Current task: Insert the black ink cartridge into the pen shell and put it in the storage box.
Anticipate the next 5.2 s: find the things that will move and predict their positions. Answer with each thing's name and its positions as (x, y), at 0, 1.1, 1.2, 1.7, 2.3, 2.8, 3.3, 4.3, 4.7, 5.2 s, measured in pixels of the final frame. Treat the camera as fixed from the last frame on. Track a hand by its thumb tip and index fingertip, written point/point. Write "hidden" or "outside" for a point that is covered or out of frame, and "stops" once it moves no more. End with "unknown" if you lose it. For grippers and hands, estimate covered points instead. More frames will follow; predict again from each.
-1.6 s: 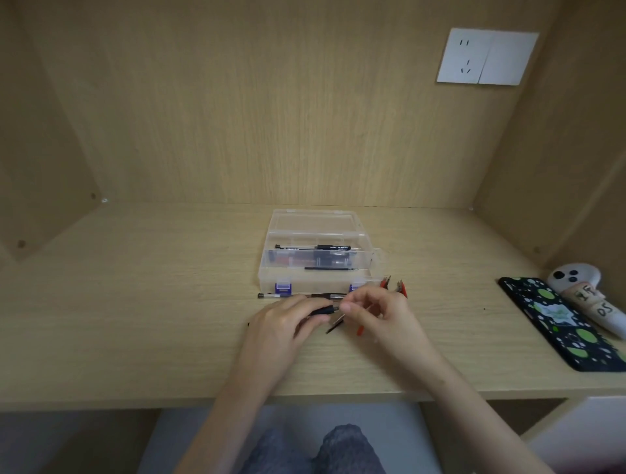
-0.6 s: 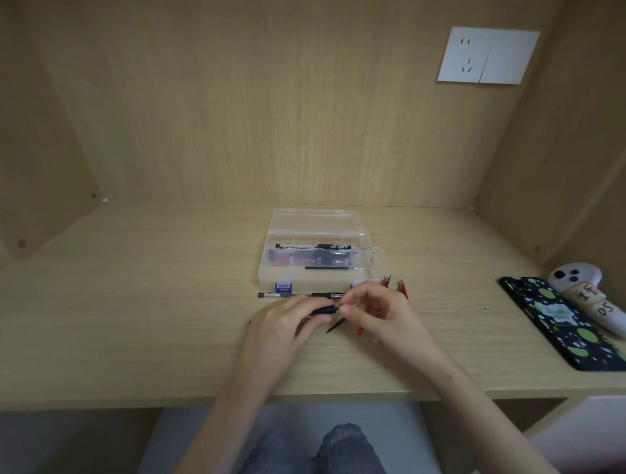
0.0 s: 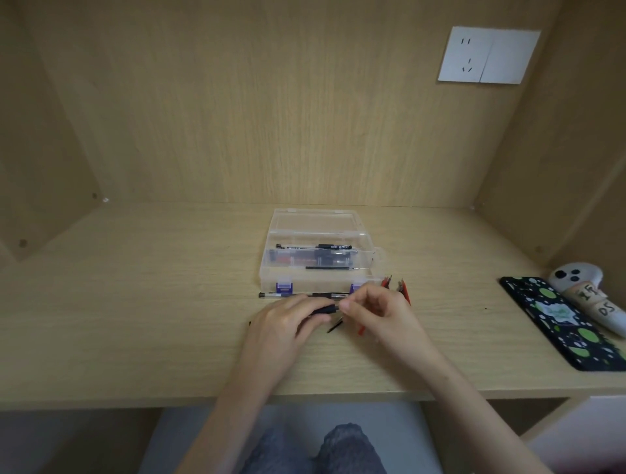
black gel pen: (299, 315) (302, 309) (301, 310) (302, 315) (304, 315) (375, 235) (319, 237) (317, 244) stops
black gel pen: (307, 295) (307, 295) (307, 295) (307, 295) (307, 295) (307, 296) (302, 317) (300, 310) (298, 318) (297, 320)
clear pen cap with black clip: (335, 325) (363, 289) (363, 291) (342, 306) (341, 307) (410, 237) (349, 231) hidden hidden hidden
clear pen cap with black clip: hidden hidden hidden hidden hidden (343, 296) (341, 313) (344, 303) (340, 308) (340, 308)
left hand: (332, 314)/(335, 301) (328, 307)/(328, 298) (328, 308)/(329, 298) (330, 317)/(329, 304) (328, 314)/(324, 309) (314, 305)/(315, 282) (318, 319)/(323, 308) (328, 309)/(326, 305) (335, 313)/(327, 311) (335, 314)/(319, 316)
right hand: (337, 302)/(344, 310) (369, 287)/(362, 284) (364, 290)/(360, 290) (340, 305)/(336, 302) (338, 304)/(334, 303) (419, 235)/(411, 231) (350, 230)/(344, 226) (340, 306)/(334, 299) (339, 309)/(329, 306) (343, 308)/(333, 303)

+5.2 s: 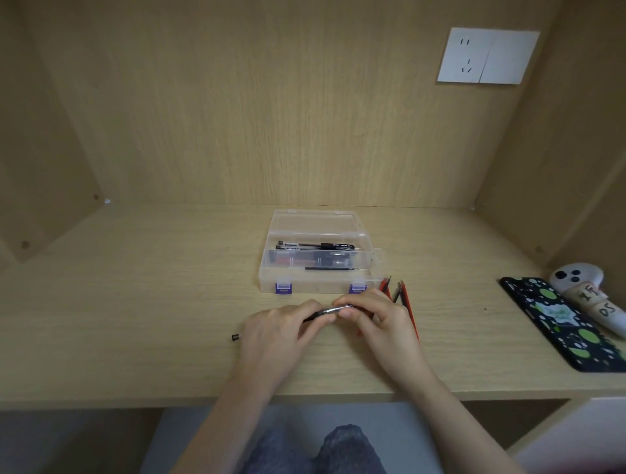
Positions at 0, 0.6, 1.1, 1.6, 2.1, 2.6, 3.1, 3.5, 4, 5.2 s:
black gel pen: (295, 321) (290, 313) (296, 317) (296, 316) (295, 314) (294, 314) (293, 313) (294, 313) (293, 313) (284, 310)
left hand: (333, 314)/(318, 316) (323, 310)/(315, 304) (331, 315)/(324, 314) (333, 317)/(326, 312) (330, 313)/(324, 308) (329, 314)/(322, 309) (328, 312)/(323, 307) (328, 310)/(322, 304) (329, 311)/(323, 305) (319, 302)/(312, 295)
right hand: (341, 308)/(332, 303) (332, 313)/(331, 297) (333, 314)/(334, 313) (331, 315)/(334, 309) (333, 307)/(333, 290) (333, 308)/(331, 306) (331, 309)/(332, 293) (331, 311)/(331, 298) (332, 308)/(332, 308) (322, 327)/(324, 319)

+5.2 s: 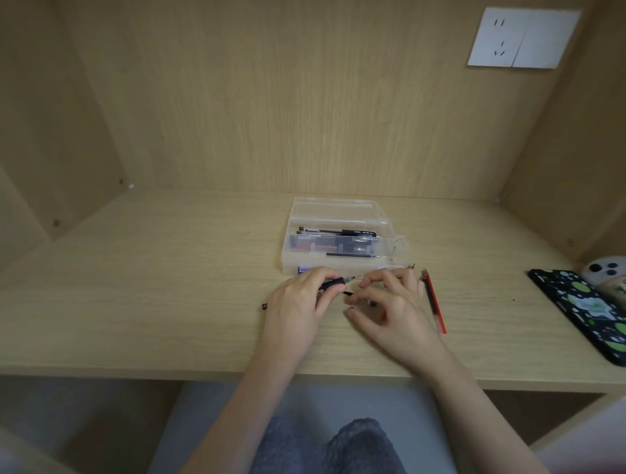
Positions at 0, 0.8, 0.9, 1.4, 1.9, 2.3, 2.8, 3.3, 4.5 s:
black ink cartridge: (354, 279) (381, 274) (408, 267) (425, 304) hidden hidden hidden hidden hidden
black ink cartridge: (344, 255) (344, 255) (344, 255) (344, 255) (344, 255) (347, 258) (351, 263) (355, 268) (388, 270)
left hand: (343, 284)/(336, 278) (353, 292)/(346, 283) (354, 292)/(346, 285) (353, 293)/(346, 286) (354, 292)/(346, 285) (352, 290)/(346, 284) (352, 291)/(345, 285) (353, 293)/(345, 285) (350, 288)/(341, 280)
right hand: (346, 310)/(347, 303) (413, 262)/(406, 265) (447, 249)/(439, 256) (424, 259)/(424, 267) (351, 245)/(350, 253) (345, 248)/(363, 271) (344, 267)/(368, 274) (371, 275)/(364, 262) (428, 247)/(413, 258)

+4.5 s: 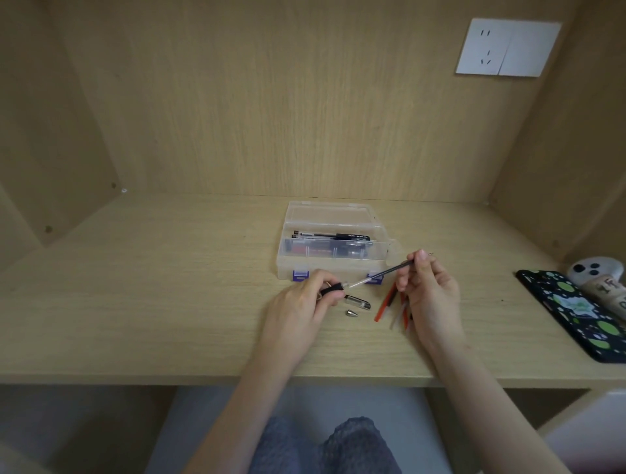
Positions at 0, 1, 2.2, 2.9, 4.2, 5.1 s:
silver pen tip cone: (351, 313) (351, 313) (368, 290) (355, 296) stops
black ink cartridge: (381, 273) (347, 282) hidden hidden hidden hidden
left hand: (344, 291)/(336, 284) (343, 291)/(335, 283) (346, 297)/(339, 290) (350, 299)/(344, 290) stops
right hand: (420, 251)/(406, 261) (355, 279)/(356, 263) (366, 296)/(363, 283) (357, 284)/(348, 292) (366, 278)/(359, 294) (351, 294)/(352, 293)

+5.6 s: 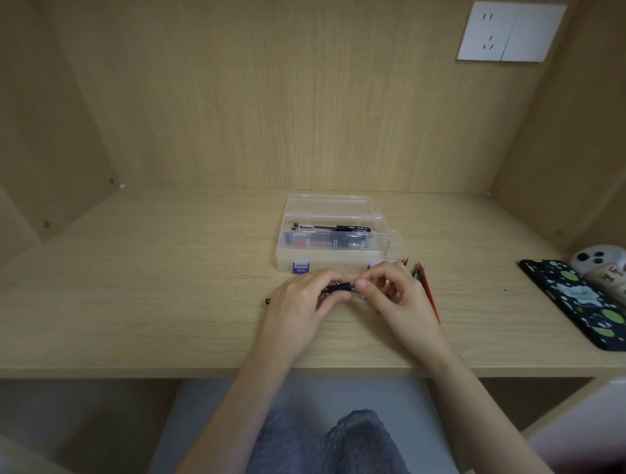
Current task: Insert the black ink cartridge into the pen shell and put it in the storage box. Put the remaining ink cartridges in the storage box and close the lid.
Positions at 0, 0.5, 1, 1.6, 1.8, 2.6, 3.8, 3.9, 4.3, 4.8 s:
black gel pen: (316, 292) (317, 293) (314, 286) (316, 286) (319, 289) (320, 294) (340, 227) stops
clear pen cap with black clip: (360, 295) (360, 295) (349, 292) (371, 277) (362, 281) (361, 287) hidden hidden hidden hidden
silver pen tip cone: (357, 286) (361, 290) (353, 267) (358, 277) hidden hidden hidden hidden hidden hidden
left hand: (354, 291)/(347, 283) (354, 292)/(347, 284) (341, 278)/(340, 266) (344, 281)/(347, 271) (348, 285)/(349, 273) (346, 291)/(341, 285) (338, 216)/(341, 212) (342, 215)/(348, 212) (396, 283)/(383, 265) (413, 296)/(386, 269)
right hand: (355, 284)/(356, 287) (363, 272)/(365, 292) (351, 291)/(353, 288) (376, 266)/(365, 269) (370, 273)/(358, 267) (357, 285)/(355, 283) (396, 284)/(380, 290) (401, 281)/(385, 283) (456, 300)/(443, 285) (453, 301)/(427, 288)

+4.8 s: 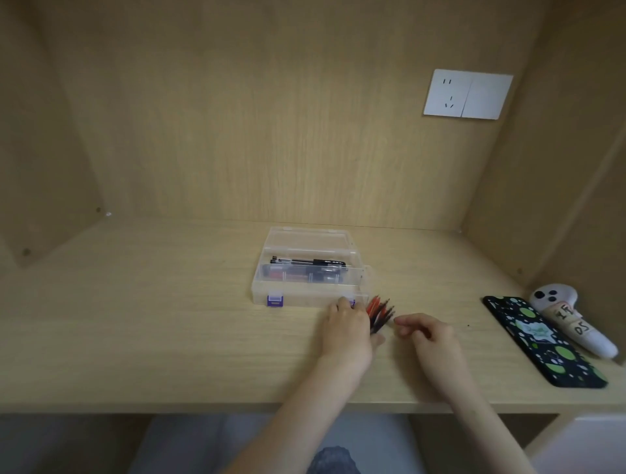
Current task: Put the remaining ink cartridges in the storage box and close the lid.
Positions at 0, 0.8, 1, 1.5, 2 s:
bunch of red and black ink cartridges: (375, 319) (346, 325) (341, 323) (308, 261) (310, 293)
left hand: (381, 330)/(358, 302) (321, 335)/(328, 343) (316, 337)/(325, 343) (277, 262)/(293, 256) (304, 281)/(306, 275)
right hand: (418, 335)/(393, 323) (408, 332)/(391, 326) (416, 327)/(400, 319) (411, 329)/(395, 325) (402, 334)/(388, 331)

